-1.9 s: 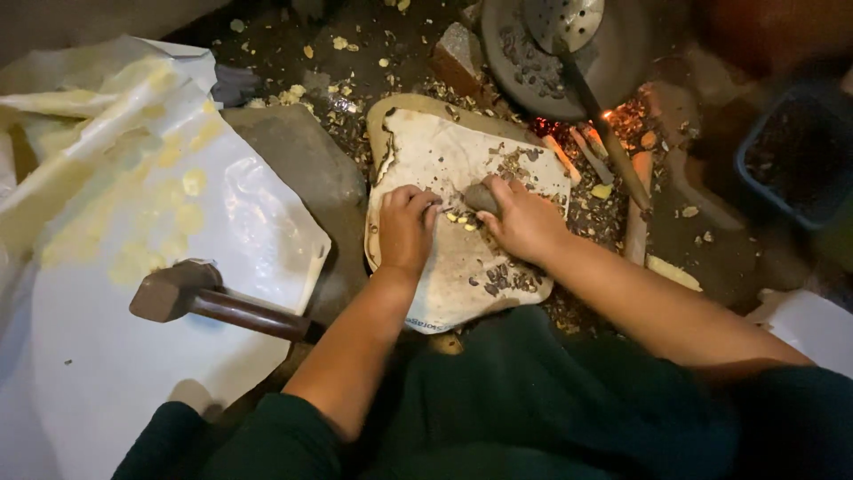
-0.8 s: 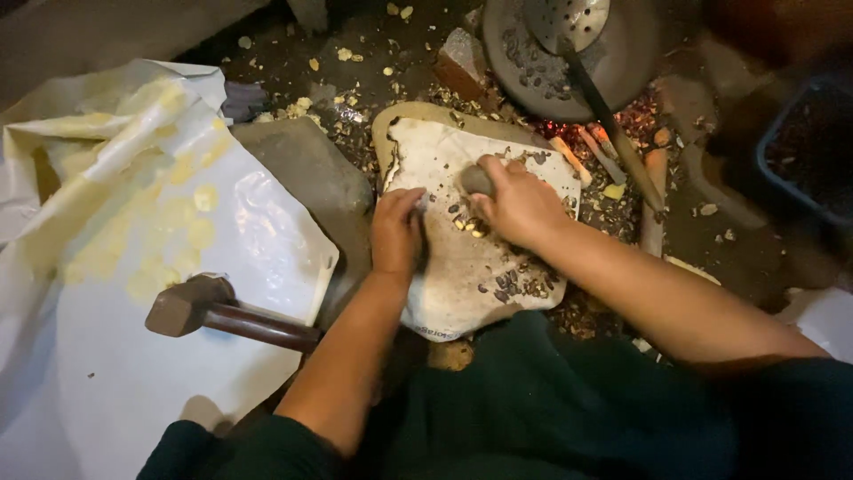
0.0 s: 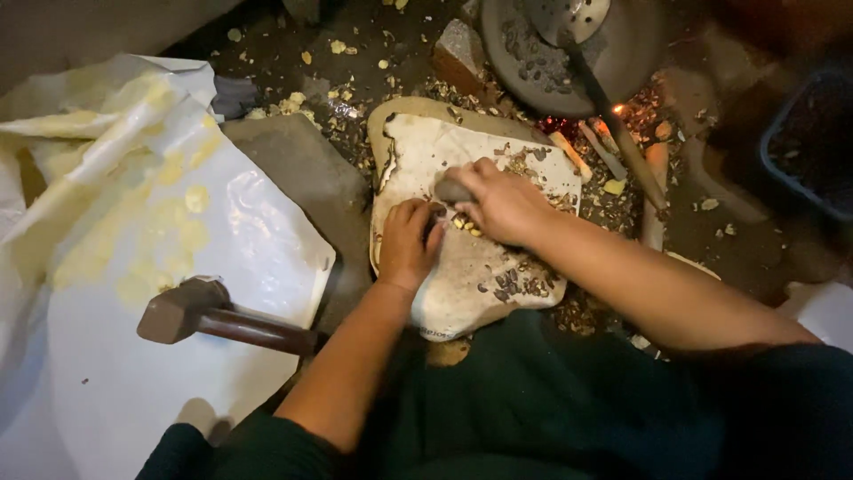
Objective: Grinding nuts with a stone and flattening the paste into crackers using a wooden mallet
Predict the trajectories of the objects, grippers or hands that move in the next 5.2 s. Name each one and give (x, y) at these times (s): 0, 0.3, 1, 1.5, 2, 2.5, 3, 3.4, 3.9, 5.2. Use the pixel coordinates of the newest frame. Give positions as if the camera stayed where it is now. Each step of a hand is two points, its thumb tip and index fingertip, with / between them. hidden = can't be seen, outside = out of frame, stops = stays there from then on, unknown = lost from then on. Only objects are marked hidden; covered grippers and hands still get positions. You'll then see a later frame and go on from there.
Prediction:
round grey stone: (453, 189) (461, 167) (502, 186) (535, 201) stops
thick wooden stick: (654, 197) (654, 197) (654, 197) (654, 197) (654, 197) (654, 197) (654, 197) (654, 197) (654, 197) (642, 172)
left hand: (446, 225)/(443, 211) (442, 219)/(445, 211) (474, 199)/(476, 206) (437, 202)/(440, 198) (444, 212)/(441, 208) (430, 206)/(434, 211) (428, 201)/(439, 197) (431, 209)/(441, 206) (447, 217)/(462, 215) (447, 229)/(451, 210)
right hand: (463, 201)/(451, 167) (462, 188)/(465, 158) (479, 205)/(477, 190) (519, 160)/(506, 156) (479, 239)/(475, 219) (478, 230)/(472, 227) (474, 211)/(471, 199) (465, 224)/(463, 215) (547, 236)/(545, 225) (601, 239)/(613, 199)

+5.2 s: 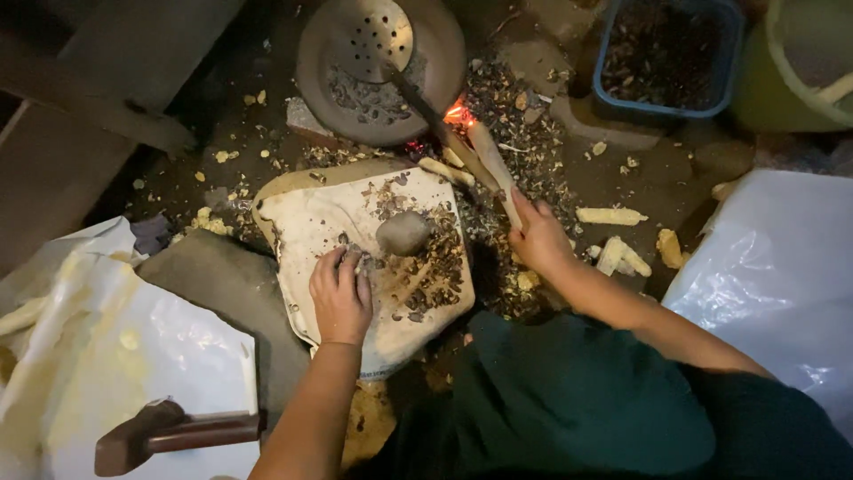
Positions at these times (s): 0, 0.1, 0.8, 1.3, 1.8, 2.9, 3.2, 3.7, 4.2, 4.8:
thick wooden stick: (497, 171) (507, 167) (520, 135) (481, 156) (507, 170) stops
bunch of pale corn cobs: (610, 216) (610, 216) (610, 216) (610, 216) (592, 211) (484, 125) (485, 113) (480, 135) stops
left hand: (364, 272)/(359, 255) (364, 271)/(359, 255) (363, 272)/(359, 255) (362, 270)/(356, 254) (362, 267)/(356, 249) (373, 273)/(362, 251) (377, 274)/(365, 251) (336, 265)/(336, 250) (370, 281)/(364, 270) (344, 276)/(349, 268)
right hand: (518, 230)/(516, 187) (517, 227)/(521, 183) (522, 188)/(530, 148) (502, 210)/(500, 171) (595, 221)/(597, 195) (495, 148)/(493, 107) (501, 100)/(499, 85) (474, 255)/(480, 254) (388, 275)/(381, 264) (390, 275)/(386, 262)

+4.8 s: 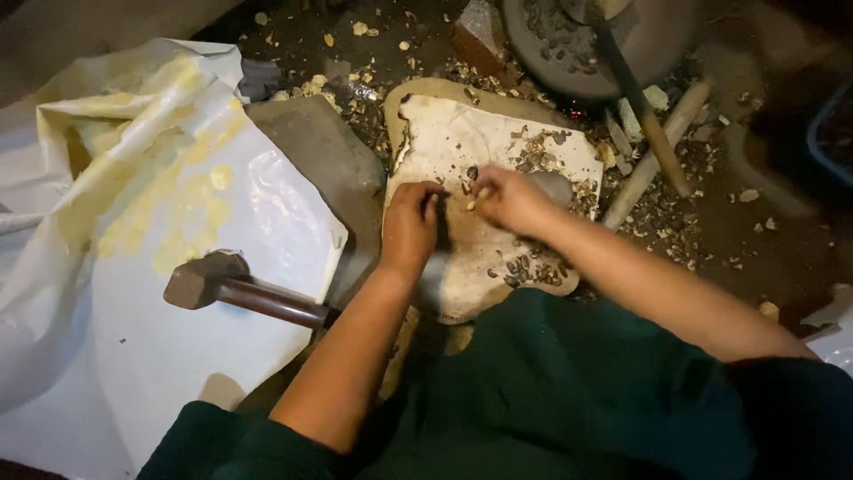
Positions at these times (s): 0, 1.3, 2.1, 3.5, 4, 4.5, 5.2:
brown mallet: (232, 288) (231, 300) (140, 252) (191, 279) (145, 294) (188, 297) (91, 314)
handful of yellow nut kernels: (472, 201) (51, 299) hidden hidden hidden hidden hidden
left hand: (434, 199)/(441, 191) (19, 278)/(53, 269) (218, 271)/(206, 268) (167, 320)/(161, 314) (182, 315)/(165, 317) (161, 331)/(157, 328) (170, 325)/(158, 325)
right hand: (476, 214)/(475, 200) (275, 316)/(275, 271) (194, 265)/(221, 263) (222, 284)/(240, 257) (184, 302)/(207, 276) (223, 303)/(238, 276) (143, 323)/(165, 298)

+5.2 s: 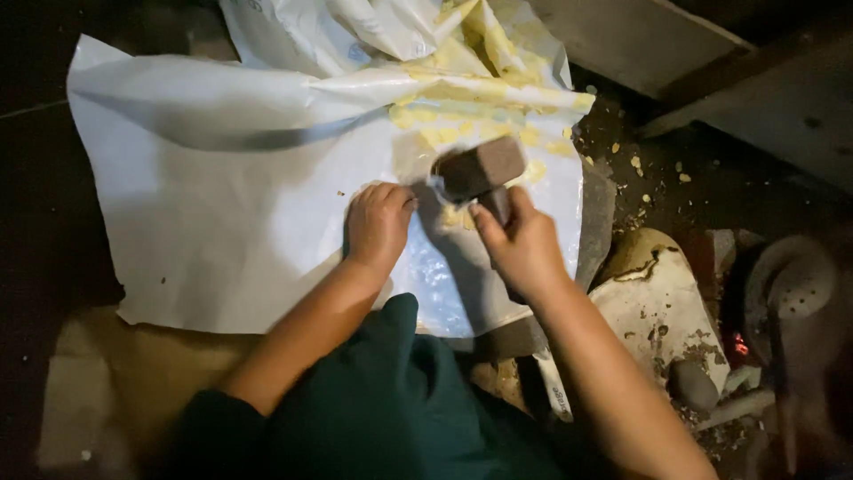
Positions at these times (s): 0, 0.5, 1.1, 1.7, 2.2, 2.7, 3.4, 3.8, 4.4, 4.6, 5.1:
brown mallet: (486, 183) (439, 200) (438, 172) (495, 210) (545, 237) stops
stained white cloth mat: (656, 340) (656, 340) (656, 340) (656, 340) (656, 340) (656, 340) (656, 340) (656, 340) (656, 340) (656, 340) (630, 351)
long-handled slotted metal ladle: (780, 340) (780, 340) (780, 340) (780, 340) (780, 340) (805, 351) (816, 386) outside outside outside outside
left hand: (416, 206)/(414, 198) (384, 198)/(386, 189) (382, 195)/(387, 187) (401, 203)/(381, 162) (386, 206)/(374, 152) (537, 332)/(547, 299) (649, 362)/(652, 350) (635, 359)/(648, 347) (639, 357)/(649, 343) (647, 344)/(652, 334) (611, 297)/(606, 276)
right hand: (474, 215)/(497, 217) (438, 231)/(462, 225) (440, 206)/(462, 203) (481, 236)/(502, 239) (602, 309)/(605, 306) (779, 418)/(763, 414) (811, 445)/(799, 429) (812, 463)/(825, 440) (816, 459)/(821, 436) (801, 455)/(823, 432) (779, 423)/(781, 419)

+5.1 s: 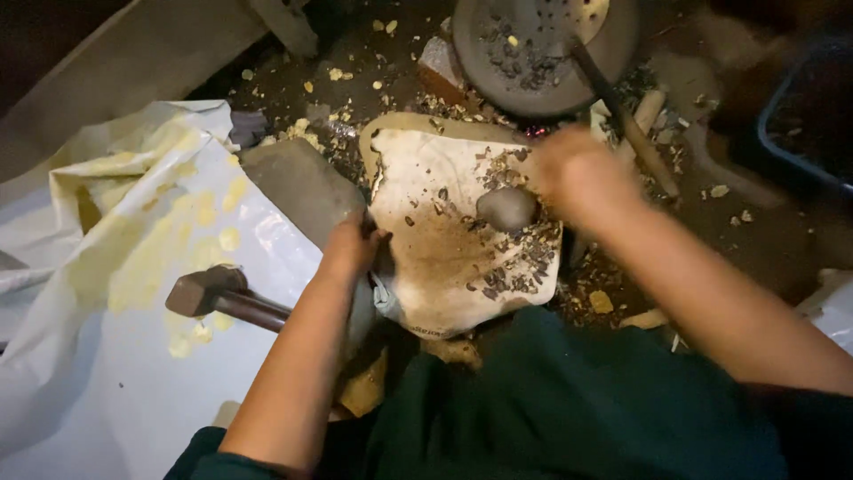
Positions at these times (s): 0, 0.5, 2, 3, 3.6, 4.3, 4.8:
round grey stone: (507, 208) (520, 206) (618, 293) (486, 254) stops
stained white cloth mat: (461, 231) (457, 233) (513, 209) (449, 225) (437, 223) stops
long-handled slotted metal ladle: (590, 69) (590, 69) (590, 69) (590, 69) (566, 79) (563, 83) (567, 86)
left hand: (385, 233)/(370, 221) (366, 246)/(357, 245) (487, 213)/(480, 219) (429, 244)/(442, 208) (445, 239)/(436, 205) stops
right hand: (550, 174)/(553, 165) (515, 232)/(507, 192) (622, 310)/(588, 281) (568, 170)/(594, 121) (620, 193)/(621, 153) (611, 169)/(609, 148) (616, 180)/(618, 151)

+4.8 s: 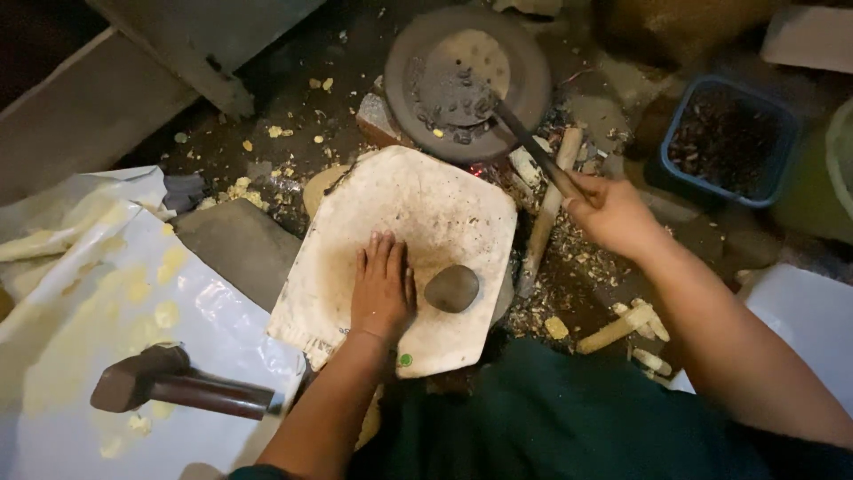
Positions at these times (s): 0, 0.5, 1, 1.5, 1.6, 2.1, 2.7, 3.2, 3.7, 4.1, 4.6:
long-handled slotted metal ladle: (514, 125) (536, 105) (516, 133) (511, 130) (511, 139) (511, 142) (503, 142) (510, 139) (491, 201) (519, 124) (491, 130)
scoop of dark roasted nuts: (464, 107) (489, 84) (480, 100) (468, 96) (475, 97) (471, 107) (466, 111) (467, 112) (435, 191) (417, 256) (424, 248)
left hand: (413, 269)/(403, 239) (413, 269)/(405, 241) (414, 270)/(406, 240) (415, 271)/(405, 242) (414, 271)/(406, 242) (414, 272)/(406, 242) (413, 271)/(405, 242) (411, 270)/(401, 241) (435, 261)/(379, 220) (420, 264)/(415, 251) (429, 256)/(424, 245)
right hand: (572, 208)/(572, 179) (589, 192)/(591, 167) (581, 191)/(584, 168) (578, 191)/(582, 166) (579, 193)/(583, 171) (583, 198)/(586, 178) (581, 198)/(584, 175) (587, 202)/(582, 177) (625, 281)/(609, 236) (575, 190)/(588, 158) (461, 295)/(449, 265)

